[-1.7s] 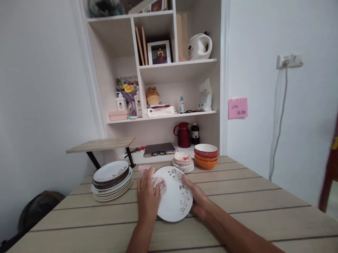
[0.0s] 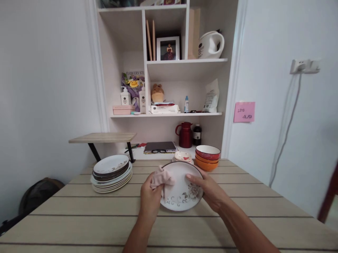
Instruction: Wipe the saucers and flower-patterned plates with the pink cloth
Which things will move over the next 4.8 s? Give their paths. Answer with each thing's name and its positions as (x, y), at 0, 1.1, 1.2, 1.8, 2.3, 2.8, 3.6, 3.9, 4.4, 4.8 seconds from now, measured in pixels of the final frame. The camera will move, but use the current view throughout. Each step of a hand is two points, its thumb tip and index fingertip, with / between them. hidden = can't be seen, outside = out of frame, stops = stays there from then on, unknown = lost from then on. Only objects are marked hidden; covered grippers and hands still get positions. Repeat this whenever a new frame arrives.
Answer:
white flower-patterned plate: (180, 186) (173, 177) (170, 182) (179, 189) (175, 190) (175, 190) (181, 172) (173, 181) (177, 191) (178, 177)
pink cloth: (161, 179) (156, 179) (152, 179) (163, 178) (158, 177) (158, 177) (167, 185) (155, 185) (158, 184) (158, 185)
left hand: (165, 182)/(162, 174) (162, 178)/(158, 174) (159, 177)/(154, 173) (166, 186)/(164, 175) (160, 184)/(158, 172) (161, 184)/(159, 175) (177, 185)/(173, 179) (164, 183)/(161, 176) (163, 191)/(163, 176) (167, 180)/(166, 174)
right hand: (188, 175)/(183, 165) (183, 173)/(179, 169) (182, 174)/(180, 165) (184, 177)/(182, 172) (182, 178)/(180, 172) (183, 178)/(180, 172) (192, 168)/(186, 167) (184, 173)/(179, 171) (183, 179)/(178, 174) (186, 171)/(182, 169)

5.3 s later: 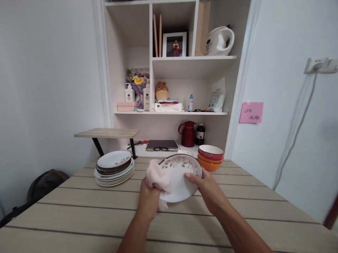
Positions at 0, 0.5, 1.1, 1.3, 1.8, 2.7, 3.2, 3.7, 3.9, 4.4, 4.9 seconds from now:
white flower-patterned plate: (178, 179) (181, 186) (176, 175) (174, 178) (180, 187) (180, 176) (186, 176) (179, 173) (178, 171) (175, 178) (182, 182)
pink cloth: (158, 179) (161, 182) (157, 180) (155, 178) (159, 181) (161, 183) (165, 186) (155, 181) (158, 184) (157, 189) (161, 189)
left hand: (165, 186)/(163, 175) (167, 186)/(162, 177) (167, 177)/(163, 169) (164, 183)/(161, 175) (165, 186)/(161, 178) (166, 189)/(164, 179) (169, 194)/(165, 188) (164, 177)/(159, 168) (167, 177)/(163, 168) (160, 177)/(158, 173) (153, 184)/(146, 168)
right hand: (187, 172)/(186, 163) (188, 173)/(187, 168) (189, 169)/(190, 161) (188, 172)/(187, 163) (185, 177)/(183, 172) (190, 172)/(186, 163) (189, 179)/(186, 176) (185, 174)/(183, 165) (185, 174)/(185, 165) (185, 175)/(178, 176) (189, 179)/(187, 177)

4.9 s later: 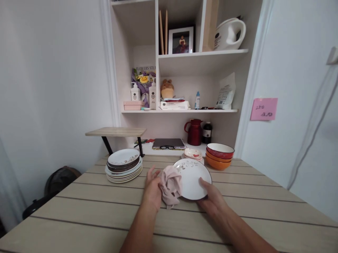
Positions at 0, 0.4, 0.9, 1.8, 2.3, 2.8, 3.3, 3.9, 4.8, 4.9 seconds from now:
white flower-patterned plate: (191, 179) (192, 179) (182, 185) (186, 182) (188, 178) (186, 181) (185, 182) (188, 178) (186, 184) (187, 184)
pink cloth: (171, 186) (175, 187) (163, 189) (177, 183) (179, 183) (176, 183) (180, 190) (174, 181) (177, 174) (173, 175)
left hand: (163, 181)/(155, 166) (166, 186)/(168, 167) (149, 171)/(151, 172) (174, 182)/(173, 166) (180, 190)/(193, 188) (177, 186)/(179, 184) (182, 190)/(189, 187) (171, 187)/(180, 183) (170, 169)/(160, 155) (170, 171)/(162, 157)
right hand: (198, 177)/(196, 175) (197, 178)/(196, 176) (190, 181)/(184, 180) (194, 179)/(190, 178) (200, 172)/(189, 172) (198, 172)/(187, 173) (196, 172)/(186, 174) (199, 172)/(191, 173) (196, 173)/(192, 175) (196, 173)/(191, 175)

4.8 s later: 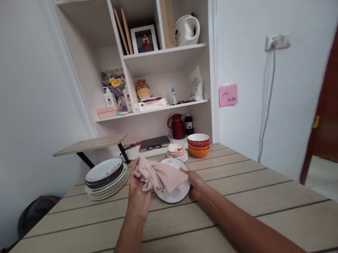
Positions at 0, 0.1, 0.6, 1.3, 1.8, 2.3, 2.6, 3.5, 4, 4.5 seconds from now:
white flower-patterned plate: (172, 181) (173, 181) (172, 180) (165, 191) (165, 188) (165, 180) (164, 187) (170, 178) (165, 188) (164, 194)
pink cloth: (158, 176) (155, 178) (165, 183) (164, 174) (169, 179) (182, 188) (168, 181) (166, 184) (156, 174) (174, 184)
left hand: (149, 173)/(139, 161) (152, 175)/(143, 162) (162, 189)/(168, 180) (158, 184)/(163, 175) (161, 190)/(168, 176) (175, 199)/(186, 187) (163, 190)/(167, 179) (163, 192)/(169, 184) (153, 184)/(157, 173) (166, 190)/(174, 180)
right hand: (180, 169)/(177, 171) (179, 169)/(176, 172) (179, 169)/(175, 172) (174, 169)/(166, 177) (174, 170)/(166, 176) (177, 169)/(170, 178) (173, 171)/(168, 176) (179, 169)/(171, 172) (172, 171)/(166, 177) (171, 172)/(165, 179)

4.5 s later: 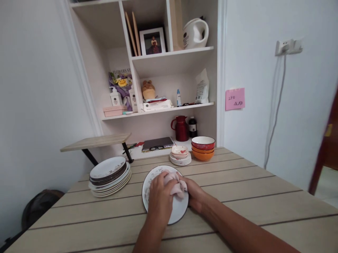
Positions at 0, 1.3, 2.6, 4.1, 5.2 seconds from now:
white flower-patterned plate: (166, 195) (171, 182) (164, 195) (165, 193) (172, 183)
pink cloth: (176, 185) (170, 180) (171, 184) (168, 178) (165, 185)
left hand: (168, 191)/(177, 181) (166, 187)/(174, 177) (164, 188)/(172, 177) (160, 188)/(166, 175) (161, 193)/(165, 179)
right hand: (174, 174)/(168, 179) (181, 169)/(171, 173) (174, 173)/(168, 179) (174, 173)/(167, 179) (182, 174)/(174, 176)

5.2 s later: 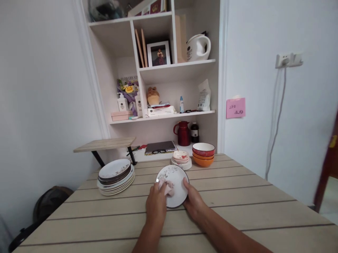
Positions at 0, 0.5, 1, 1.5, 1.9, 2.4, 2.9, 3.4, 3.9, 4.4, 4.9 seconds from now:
white flower-patterned plate: (173, 186) (168, 202) (171, 197) (174, 195) (169, 201) (176, 187) (175, 190) (171, 202) (178, 187) (177, 187) (170, 194)
pink cloth: (166, 188) (164, 182) (180, 192) (170, 187) (177, 189) (176, 192) (168, 188) (175, 189) (172, 191) (178, 200) (176, 182)
left hand: (162, 195)/(166, 182) (162, 189)/(165, 181) (174, 197)/(180, 189) (165, 194)/(169, 185) (170, 195)/(175, 185) (172, 198)/(177, 190) (163, 194)/(166, 184) (167, 195)/(172, 184) (167, 195)/(170, 188) (175, 204)/(179, 197) (172, 184)/(175, 178)
right hand: (182, 178)/(176, 179) (178, 182)/(171, 188) (183, 182)/(174, 187) (185, 180)/(174, 185) (180, 182)/(170, 187) (188, 178)/(176, 181) (186, 178)/(176, 182) (180, 182)/(170, 188) (189, 177)/(180, 180) (188, 177)/(177, 181) (181, 179)/(172, 183)

